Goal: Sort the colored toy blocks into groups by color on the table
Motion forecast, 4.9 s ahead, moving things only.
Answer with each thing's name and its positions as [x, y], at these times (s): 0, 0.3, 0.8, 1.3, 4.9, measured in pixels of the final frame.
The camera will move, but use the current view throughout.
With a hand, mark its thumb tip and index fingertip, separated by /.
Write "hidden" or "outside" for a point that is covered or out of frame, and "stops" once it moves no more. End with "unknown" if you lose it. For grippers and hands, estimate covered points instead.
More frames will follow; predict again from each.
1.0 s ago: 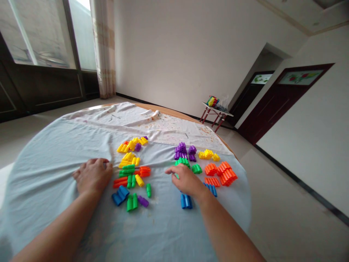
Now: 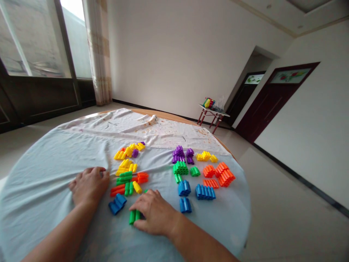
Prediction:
green double block: [134, 216] [158, 186] [172, 180] [178, 178] [175, 178]
right hand: [132, 228]/[129, 213] [158, 193]/[152, 183] [171, 185]/[167, 181] [167, 190]/[166, 186] [184, 174]/[178, 162]

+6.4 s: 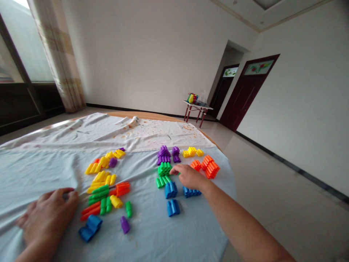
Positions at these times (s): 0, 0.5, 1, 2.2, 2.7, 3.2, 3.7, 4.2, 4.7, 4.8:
small yellow block: [116, 202] [116, 202] [116, 202] [116, 202] [116, 202] [116, 202] [116, 202] [116, 202] [125, 200] [126, 200]
right hand: [181, 175]/[170, 174] [177, 182]/[165, 183] [177, 184]/[164, 187] [177, 181]/[166, 179] [160, 184]/[149, 187] [151, 201]/[136, 204] [138, 212]/[127, 209] [119, 239]/[118, 222] [98, 202]/[92, 190] [94, 207]/[87, 196]

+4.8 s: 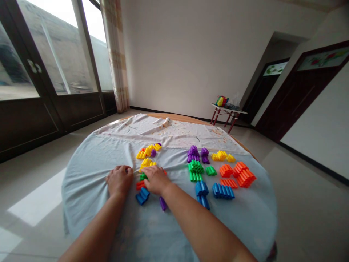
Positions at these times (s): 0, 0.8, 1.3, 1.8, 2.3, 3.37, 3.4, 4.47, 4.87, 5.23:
blue double block: [143, 196] [143, 196] [149, 201] [194, 203] [205, 199] stops
green double block: [145, 175] [145, 175] [145, 175] [145, 175] [145, 175] [156, 185] [156, 185] [181, 175] [200, 172] [199, 172]
small yellow block: [165, 182] [176, 183] [173, 182] stops
orange ridged block: [167, 173] [174, 174] stops
right hand: [144, 180]/[140, 172] [149, 196]/[146, 189] [150, 207]/[142, 201] [194, 214]/[192, 198] [210, 207]/[204, 194] [160, 189]/[157, 183] [159, 189]/[157, 183] [181, 184]/[181, 169] [202, 176]/[196, 167] [198, 177]/[194, 168]

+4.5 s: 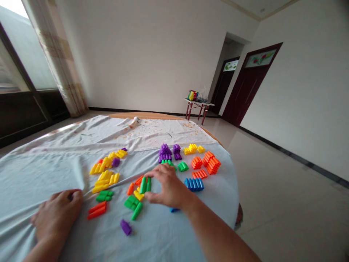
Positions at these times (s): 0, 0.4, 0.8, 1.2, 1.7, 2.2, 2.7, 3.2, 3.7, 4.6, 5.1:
green double block: [145, 185] [170, 174] [170, 173] [169, 175] stops
green double block: [131, 202] [131, 202] [131, 202] [131, 202] [126, 206] [122, 209] [153, 177] [175, 175] stops
right hand: [145, 197]/[143, 178] [173, 177]/[165, 170] [168, 179]/[164, 170] [156, 187]/[153, 182] [127, 212]/[127, 202] [119, 216]/[122, 202] [156, 185]/[151, 171] [180, 179]/[171, 170] [177, 180]/[171, 172] [137, 217]/[128, 219] [131, 222]/[127, 214]

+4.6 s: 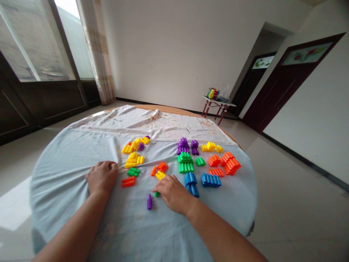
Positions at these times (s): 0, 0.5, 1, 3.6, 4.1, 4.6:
purple single block: [149, 202] [149, 202] [149, 206] [186, 149] stops
right hand: [159, 193]/[152, 194] [154, 196]/[150, 189] [150, 207]/[143, 207] [188, 151]/[187, 147] [188, 150]/[188, 147] [161, 147]/[159, 144]

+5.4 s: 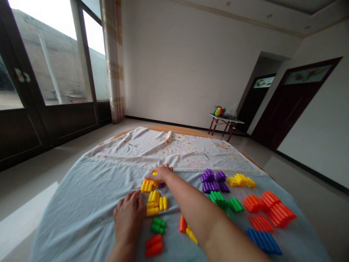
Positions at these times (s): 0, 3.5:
bunch of mostly yellow blocks: [151, 183] [177, 207]

